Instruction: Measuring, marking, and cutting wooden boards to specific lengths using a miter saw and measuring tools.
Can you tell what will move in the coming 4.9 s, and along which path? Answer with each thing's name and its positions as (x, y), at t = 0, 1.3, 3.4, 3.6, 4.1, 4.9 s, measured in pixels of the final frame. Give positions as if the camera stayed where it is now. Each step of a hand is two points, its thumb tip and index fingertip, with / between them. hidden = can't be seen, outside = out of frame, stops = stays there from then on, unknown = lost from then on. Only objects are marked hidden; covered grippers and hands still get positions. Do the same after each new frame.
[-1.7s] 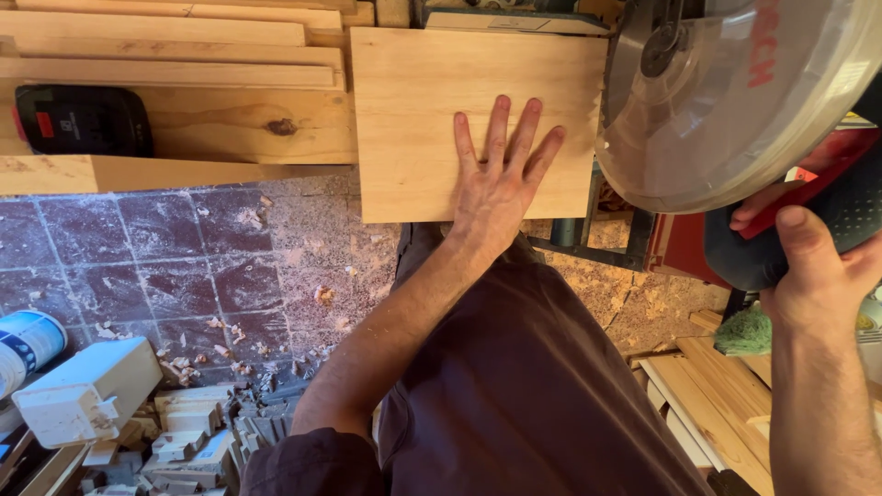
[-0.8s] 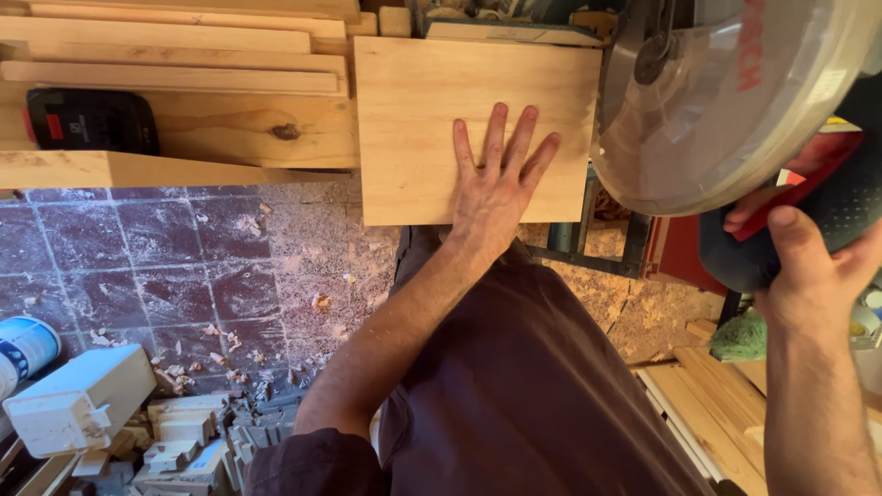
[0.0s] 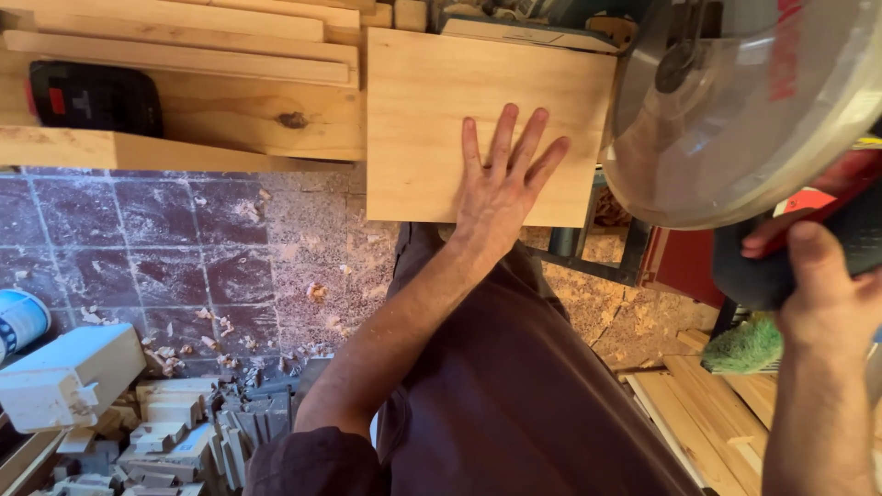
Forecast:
light wooden board with dark marks: (488, 128) (486, 128) (550, 406) (462, 481) outside outside
Bosch miter saw head: (758, 117) (737, 114) outside hidden hidden hidden
left hand: (486, 182)/(566, 136) (487, 177)/(566, 134) outside/(568, 458) outside outside outside
right hand: (799, 227)/(776, 226) (732, 227)/(776, 198) outside (642, 337)/(566, 302) outside outside

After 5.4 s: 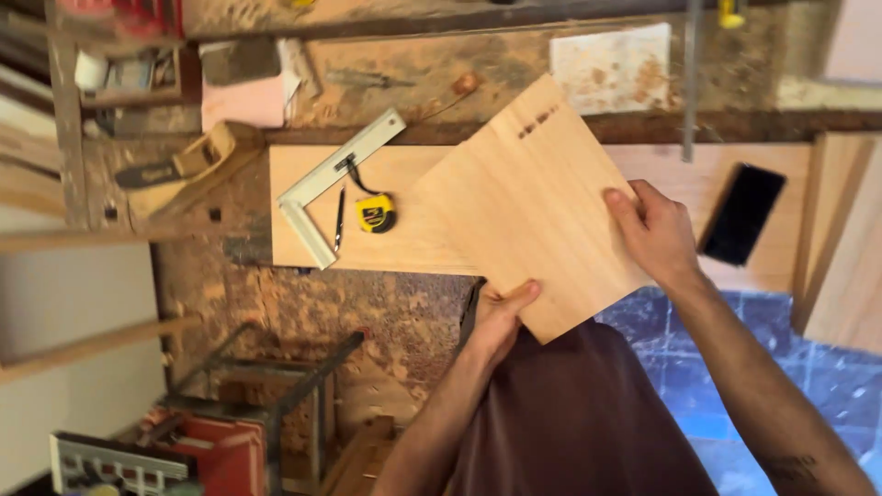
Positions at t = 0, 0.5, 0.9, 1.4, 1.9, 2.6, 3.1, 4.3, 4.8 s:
light wooden board with dark marks: (531, 209) (526, 219) (499, 208) (510, 181) stops
metal try square: (324, 176) (324, 176) (323, 174) (435, 195) (465, 204) (444, 195) (440, 189) (463, 193) (463, 193)
left hand: (541, 283)/(531, 272) (295, 244)/(282, 254) (296, 212)/(271, 217) (385, 261)/(358, 261) (421, 268)/(426, 281) (400, 248)/(414, 262) (400, 239)/(406, 263) (418, 248)/(425, 264) (417, 247)/(426, 259)
right hand: (612, 194)/(614, 199) (553, 168)/(562, 168) (519, 169)/(515, 156) (413, 205)/(426, 184) (446, 184)/(460, 191) (404, 233)/(416, 181) (398, 224)/(413, 175) (421, 230)/(432, 178) (422, 230)/(431, 177)

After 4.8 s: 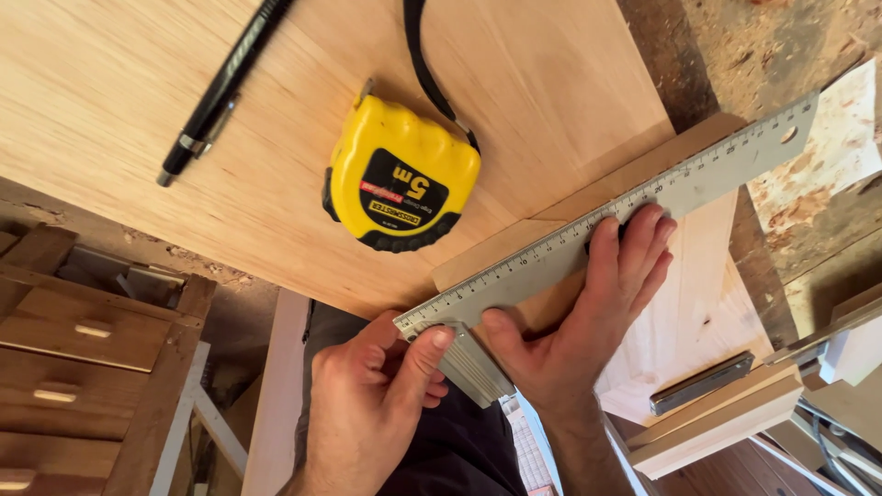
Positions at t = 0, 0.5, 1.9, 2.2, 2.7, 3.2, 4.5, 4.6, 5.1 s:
metal try square: (579, 245) (589, 245) (625, 245) (624, 247) (621, 252) (634, 251) (857, 411) (840, 443) outside
black mechanical pencil: (227, 85) (227, 85) (479, 254) (485, 257) (461, 274) (399, 290) (514, 495) outside outside
wooden board with green-stained edge: (724, 427) (724, 427) (724, 427) (724, 427) (724, 427) (724, 427) (700, 416) (693, 405) outside
left hand: (445, 334)/(436, 353) (443, 332)/(444, 332) (472, 312)/(484, 314) (476, 292)/(479, 325) (411, 347)/(433, 370) (444, 361)/(401, 339) outside outside outside
right hand: (483, 309)/(610, 222) (492, 315)/(613, 223) (500, 331)/(619, 229) (501, 328)/(620, 229) (498, 332)/(617, 234) (512, 331)/(639, 233) (678, 474)/(655, 460) (670, 464)/(652, 451) outside

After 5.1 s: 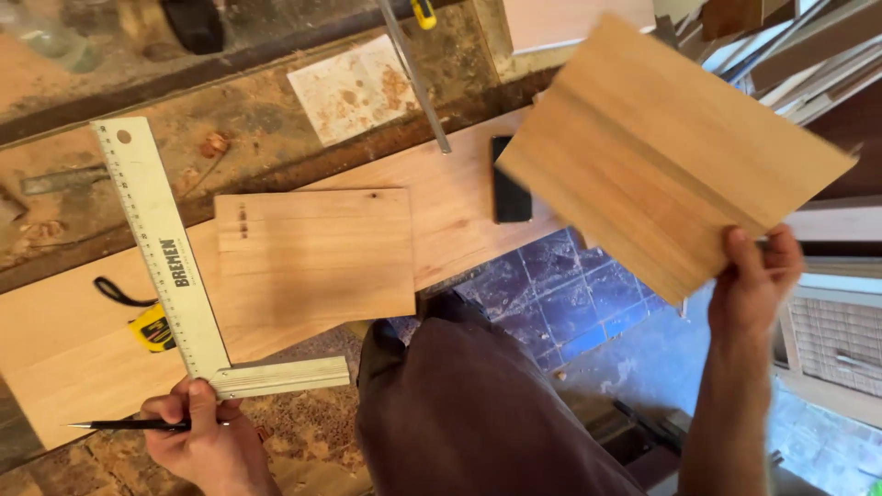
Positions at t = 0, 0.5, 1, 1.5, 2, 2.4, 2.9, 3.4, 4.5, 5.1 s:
metal try square: (179, 287) (65, 429) outside (37, 495) (212, 314) (212, 282) (224, 259) (241, 258) (247, 248) (231, 250)
black mechanical pencil: (135, 424) outside outside outside (194, 421) (201, 382) (202, 367) (218, 375) (176, 287) (179, 273)
wooden board with green-stained edge: (668, 158) (334, 236) (168, 328) (289, 262) (308, 240) stops
left hand: (199, 386)/(184, 414) outside outside outside (212, 398)/(205, 428) (212, 362)/(215, 385) (217, 343)/(212, 367) (235, 345)/(229, 370) (178, 289)/(169, 282) (181, 283)/(179, 274)
right hand: (734, 234)/(746, 229) (313, 264)/(342, 257) (66, 416)/outside (162, 261)/(163, 213) (197, 349)/(192, 287) (232, 339)/(221, 285) (236, 329)/(231, 271) (255, 342)/(240, 275) (258, 299)/(261, 274) (238, 338)/(238, 273)

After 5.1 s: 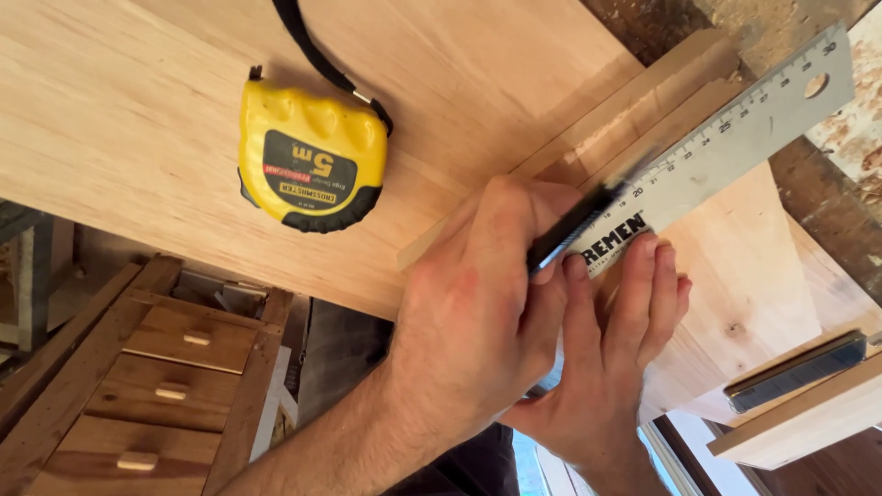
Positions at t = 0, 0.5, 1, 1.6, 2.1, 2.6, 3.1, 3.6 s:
metal try square: (634, 227) (608, 246) (591, 252) (588, 252) (579, 253) (593, 257) (287, 333) (668, 458)
black mechanical pencil: (576, 223) (415, 310) (451, 319) (454, 307) (449, 318) (394, 363) outside outside
left hand: (549, 248)/(566, 218) (400, 377)/(411, 309) (445, 347)/(424, 286) (432, 338)/(426, 272) (398, 354)/(422, 289) (408, 403)/(384, 376) outside outside
right hand: (470, 382)/(578, 263) (465, 387)/(574, 269) (459, 392)/(571, 269) (456, 385)/(561, 266) (452, 389)/(566, 267) (467, 391)/(579, 269) (681, 464)/(773, 442) outside/(738, 480)

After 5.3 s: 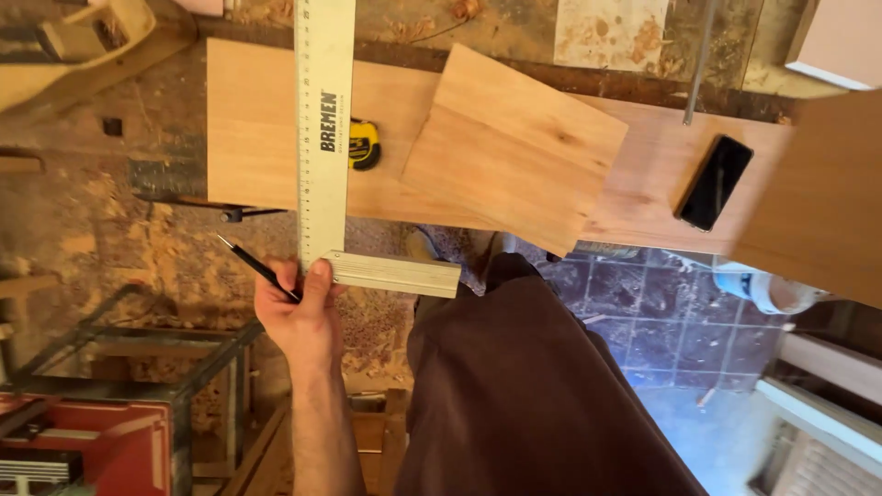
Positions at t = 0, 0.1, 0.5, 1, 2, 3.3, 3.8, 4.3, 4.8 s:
metal try square: (324, 152) (288, 163) (213, 212) (237, 253) (416, 118) (413, 107) (418, 100) stops
black mechanical pencil: (259, 269) (224, 280) (169, 331) (198, 361) (360, 197) (365, 193) (354, 143) (372, 96) (373, 96)
plain light wooden board: hidden hidden (572, 136) (484, 142) (508, 123) stops
left hand: (314, 263)/(291, 293) (281, 273)/(260, 303) (226, 315)/(205, 345) (247, 349)/(230, 374) (393, 194)/(372, 213) (393, 189)/(373, 208) (372, 145)/(360, 126) (385, 119)/(375, 117) (386, 120)/(372, 119)

